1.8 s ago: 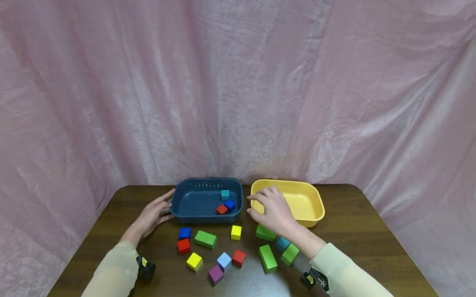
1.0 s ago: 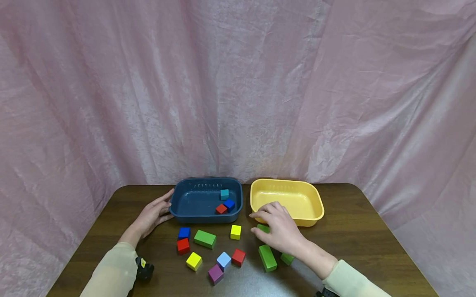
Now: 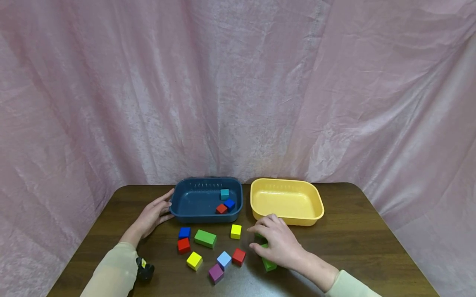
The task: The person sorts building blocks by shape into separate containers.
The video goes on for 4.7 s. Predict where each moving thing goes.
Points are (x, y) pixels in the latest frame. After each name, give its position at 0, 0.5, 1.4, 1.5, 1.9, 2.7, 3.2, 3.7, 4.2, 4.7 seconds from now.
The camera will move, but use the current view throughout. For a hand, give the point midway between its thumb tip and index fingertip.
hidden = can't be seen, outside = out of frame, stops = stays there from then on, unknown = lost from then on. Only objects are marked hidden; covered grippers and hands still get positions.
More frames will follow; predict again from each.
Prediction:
red cube: (239, 257) (239, 257) (239, 257) (239, 257) (239, 257) (238, 255) (242, 243) (246, 233) (247, 221) (248, 207)
right hand: (246, 238) (243, 248) (241, 253) (241, 255) (240, 258) (241, 255) (244, 243) (247, 234) (248, 224) (248, 209)

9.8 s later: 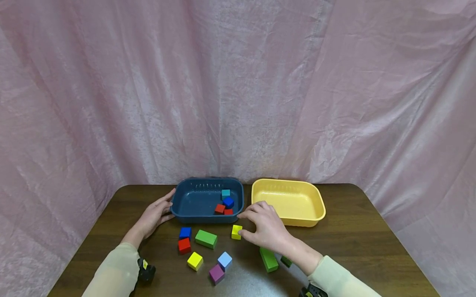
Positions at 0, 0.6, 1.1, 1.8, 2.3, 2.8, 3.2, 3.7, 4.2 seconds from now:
light blue cube: (225, 262) (225, 262) (225, 262) (225, 262) (225, 262) (225, 262) (225, 260) (228, 255) (229, 248)
right hand: (236, 224) (233, 237) (228, 249) (225, 256) (224, 258) (225, 258) (226, 257) (228, 251) (229, 244)

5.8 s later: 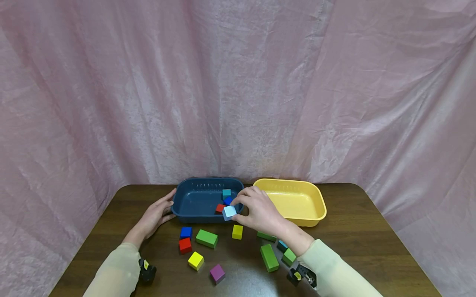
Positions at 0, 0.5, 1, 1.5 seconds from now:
light blue cube: (229, 214) (231, 203) (235, 194) (232, 194)
right hand: (230, 213) (231, 204) (234, 194) (231, 194)

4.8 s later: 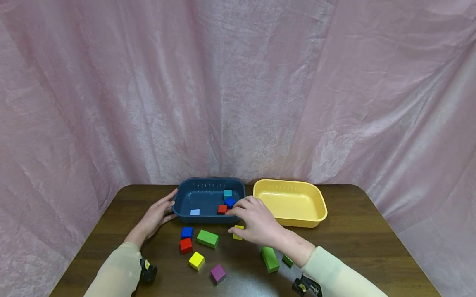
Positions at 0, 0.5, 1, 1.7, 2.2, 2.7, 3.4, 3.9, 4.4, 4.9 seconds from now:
purple cube: (218, 274) (218, 274) (218, 274) (218, 274) (218, 274) (218, 274) (217, 274) (218, 270) (220, 257) (223, 237)
right hand: (226, 223) (226, 234) (225, 243) (220, 261) (218, 267) (219, 268) (218, 270) (219, 267) (221, 254) (223, 236)

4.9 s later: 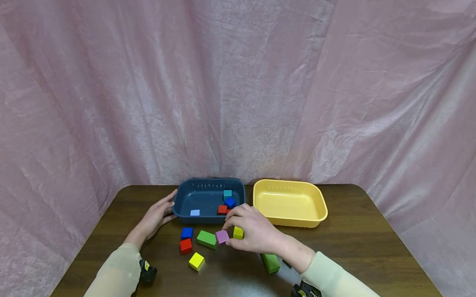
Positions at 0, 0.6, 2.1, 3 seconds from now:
purple cube: (222, 238) (225, 222) (221, 196) (219, 195)
right hand: (223, 236) (226, 222) (221, 197) (220, 195)

